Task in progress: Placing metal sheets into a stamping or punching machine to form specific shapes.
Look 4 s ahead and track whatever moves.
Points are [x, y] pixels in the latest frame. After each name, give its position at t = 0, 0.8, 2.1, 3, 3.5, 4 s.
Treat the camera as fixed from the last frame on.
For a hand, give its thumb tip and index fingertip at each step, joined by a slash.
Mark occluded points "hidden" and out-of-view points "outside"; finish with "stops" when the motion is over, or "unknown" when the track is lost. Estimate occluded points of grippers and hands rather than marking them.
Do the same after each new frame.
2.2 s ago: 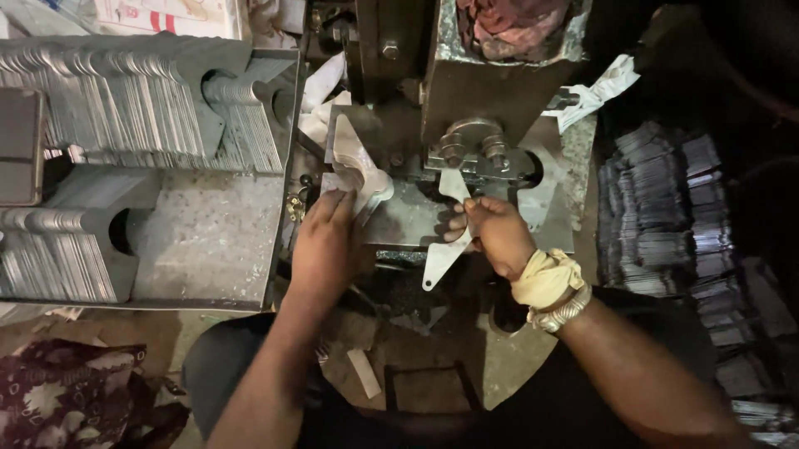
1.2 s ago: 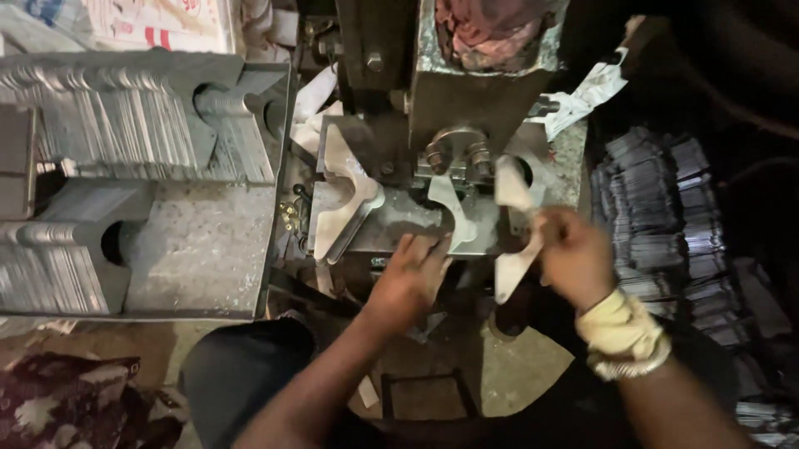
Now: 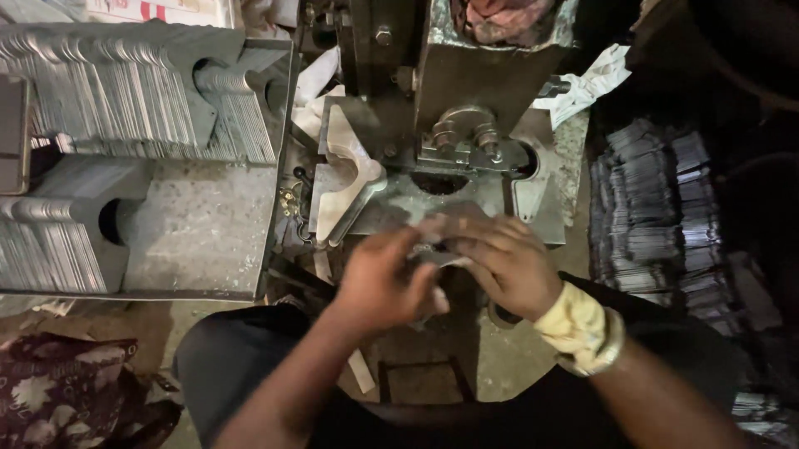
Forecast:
notched flat metal plate: [442, 247] [465, 223] [554, 183] [548, 182] [548, 182] hidden
notched flat metal plate: [365, 171] [386, 180] [476, 215] [467, 229] [465, 225] [522, 231]
notched flat metal plate: hidden hidden [376, 178] [376, 178] [385, 184] [466, 218]
left hand: [431, 266]/[432, 228] [368, 226]/[376, 194] [460, 257]/[465, 227] [360, 218]/[351, 189] [379, 226]/[377, 199] [446, 262]/[454, 230]
right hand: [470, 259]/[461, 235] [466, 204]/[453, 212] [552, 181]/[554, 169] [469, 213]/[458, 223] [468, 203]/[456, 212] [532, 220]/[527, 215]

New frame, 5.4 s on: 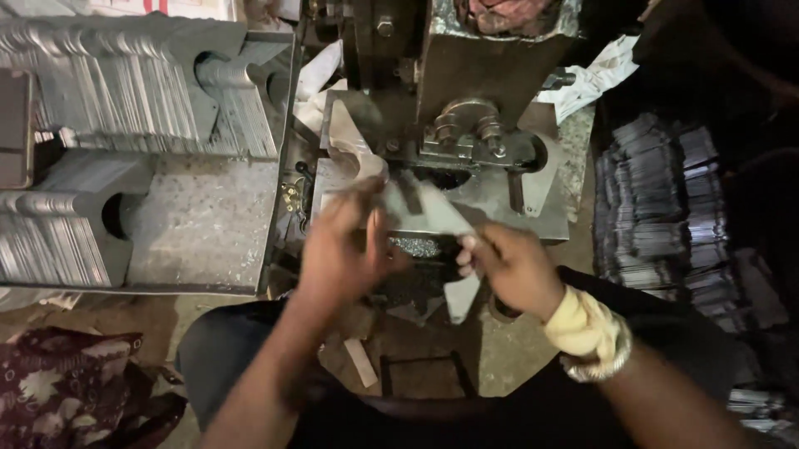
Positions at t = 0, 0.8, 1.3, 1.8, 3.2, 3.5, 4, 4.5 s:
notched flat metal plate: [462, 239] [464, 216] [547, 209] [559, 174] [557, 170] [557, 170] hidden hidden
notched flat metal plate: [368, 163] [421, 200] [466, 205] [477, 209] [466, 215] [466, 218] [570, 202] [555, 165]
notched flat metal plate: hidden hidden [373, 166] [373, 166] [373, 166] [447, 228] [471, 210] [471, 207]
left hand: [390, 224]/[385, 188] [392, 241]/[405, 209] [444, 253]/[451, 220] [462, 253]/[466, 221] [359, 210]/[359, 178] [415, 265]/[430, 235] [454, 254]/[457, 221] [456, 252]/[460, 221]
right hand: [472, 244]/[465, 244] [465, 192]/[454, 205] [555, 198]/[549, 194] [562, 149]/[565, 140] [468, 193]/[456, 203] [471, 195]/[461, 204] [580, 181]/[575, 177] [562, 154]/[557, 143]

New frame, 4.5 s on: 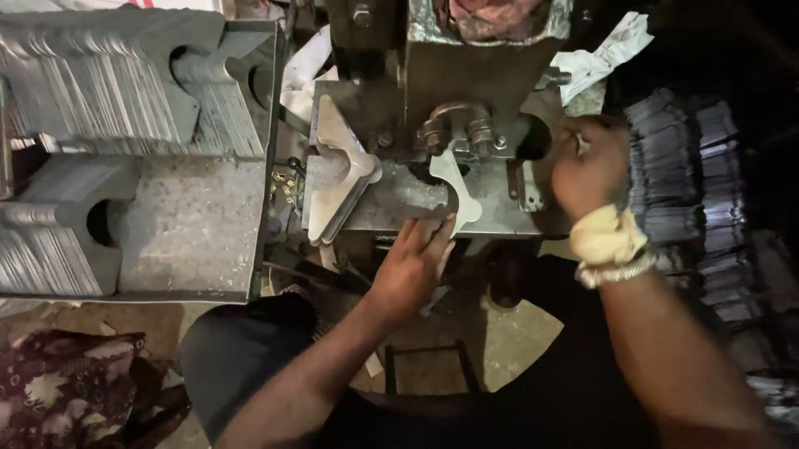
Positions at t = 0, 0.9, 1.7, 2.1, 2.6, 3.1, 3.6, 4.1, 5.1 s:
notched flat metal plate: [466, 205] [464, 225] [456, 211] [576, 195] [558, 147] [558, 156] [558, 156] [558, 156] hidden
notched flat metal plate: [360, 165] [360, 165] [438, 229] [468, 205] [466, 206] [454, 205] [462, 213] [458, 205] [567, 153]
notched flat metal plate: hidden hidden hidden [359, 165] [359, 165] [359, 165] [359, 165] [367, 170] [466, 205]
left hand: [450, 252]/[454, 219] [351, 215]/[337, 183] [396, 270]/[414, 240] [449, 246]/[453, 215] [452, 249]/[455, 218] [448, 257]/[449, 233] [346, 212]/[331, 179] [352, 218]/[361, 191] [445, 250]/[450, 215]
right hand: [563, 144]/[557, 133] [465, 207]/[453, 216] [460, 186]/[449, 194] [587, 178]/[581, 176] [564, 134]/[570, 125] [457, 241]/[445, 208] [465, 192]/[454, 203] [460, 182]/[447, 194] [568, 127]/[569, 119]

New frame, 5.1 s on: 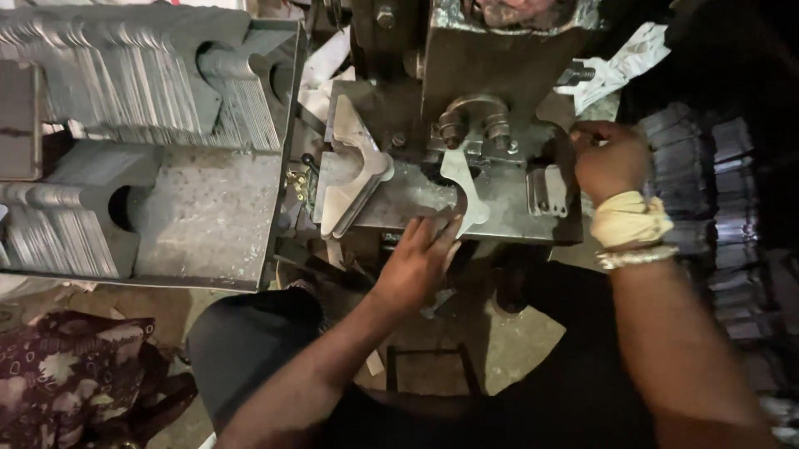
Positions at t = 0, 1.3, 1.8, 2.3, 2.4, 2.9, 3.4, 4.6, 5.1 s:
notched flat metal plate: [474, 207] [470, 210] [470, 208] [590, 202] [598, 175] [587, 160] [562, 166] [562, 166] hidden
notched flat metal plate: [372, 163] [372, 163] [422, 199] [479, 207] [479, 210] [476, 208] [475, 221] [473, 211] [485, 225]
notched flat metal plate: hidden hidden hidden [374, 167] [374, 167] [374, 167] [374, 167] [416, 198] [464, 211]
left hand: [451, 252]/[458, 216] [356, 206]/[351, 175] [389, 245]/[404, 212] [464, 251]/[467, 220] [463, 254]/[467, 222] [458, 254]/[463, 220] [455, 262]/[463, 229] [391, 238]/[398, 207] [435, 257]/[447, 225]
right hand: [580, 134]/[581, 126] [473, 184]/[461, 194] [474, 183]/[462, 195] [604, 182]/[595, 179] [611, 154]/[607, 153] [602, 135]/[601, 124] [496, 224]/[503, 183] [476, 189]/[460, 195] [507, 206]/[500, 202]

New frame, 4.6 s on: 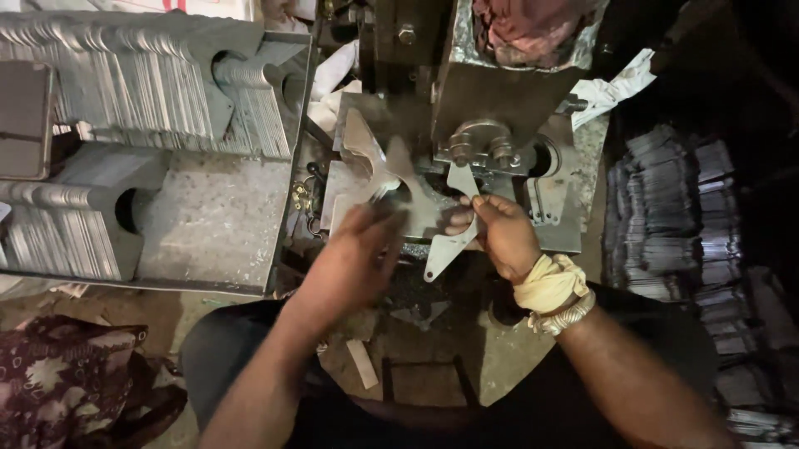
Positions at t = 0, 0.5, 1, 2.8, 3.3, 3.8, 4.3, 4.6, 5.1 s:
notched flat metal plate: [472, 220] [484, 233] [566, 169] [536, 189] hidden hidden hidden hidden hidden
notched flat metal plate: [422, 205] [466, 219] [477, 216] [432, 218] [523, 240] [563, 172] stops
notched flat metal plate: hidden [376, 169] [376, 169] hidden [461, 225] [469, 220] [458, 225] [442, 260] [455, 225]
left hand: [396, 243]/[404, 214] [438, 264]/[450, 232] [458, 257]/[464, 225] unknown
right hand: [476, 198]/[460, 203] [507, 215]/[500, 210] [571, 144]/[573, 137] [453, 201]/[444, 197] [534, 227]/[527, 220] [564, 144]/[569, 135] [459, 257]/[449, 225] [457, 265]/[448, 251] [457, 198]/[446, 210]

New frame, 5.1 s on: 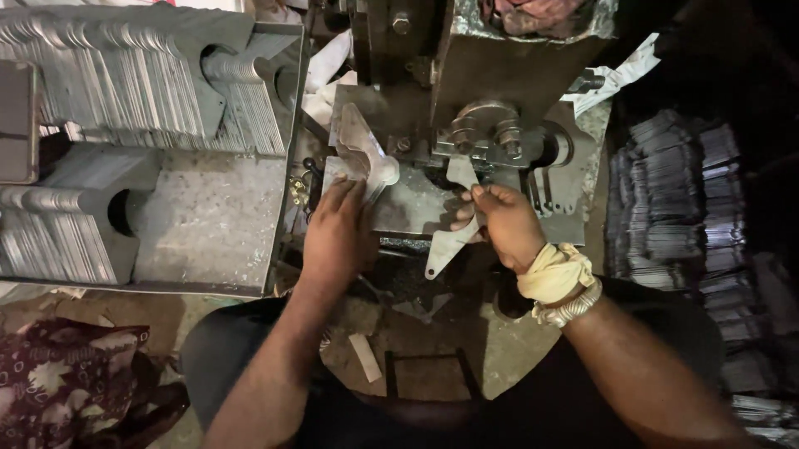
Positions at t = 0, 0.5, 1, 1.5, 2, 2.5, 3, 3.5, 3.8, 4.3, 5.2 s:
notched flat metal plate: [474, 215] [476, 218] [610, 188] [592, 165] [592, 165] [592, 165] [592, 165] hidden hidden hidden hidden
notched flat metal plate: [380, 167] [449, 217] [494, 209] [486, 210] [478, 218] [478, 215] [481, 213] [594, 205] [592, 150] [571, 160] [579, 157]
notched flat metal plate: hidden hidden [389, 169] [389, 169] [389, 169] [389, 169] [389, 169] [389, 169] [397, 167] [493, 222] [488, 214]
left hand: [365, 210]/[360, 183] [415, 256]/[432, 232] [465, 255]/[482, 223] [457, 258]/[474, 221] [462, 263]/[465, 239] [372, 211]/[366, 184] [376, 224]/[373, 185] [376, 226]/[377, 182] [382, 222]/[391, 188] [458, 273]/[479, 235] [466, 260]/[477, 228]
right hand: [475, 188]/[464, 200] [481, 193]/[469, 203] [622, 166]/[615, 163] [586, 153]/[585, 141] [483, 250]/[473, 223] [481, 190]/[469, 200] [483, 193]/[470, 199] [607, 182]/[597, 174] [599, 127]/[602, 121] [605, 116]/[587, 131] [528, 192]/[563, 153]

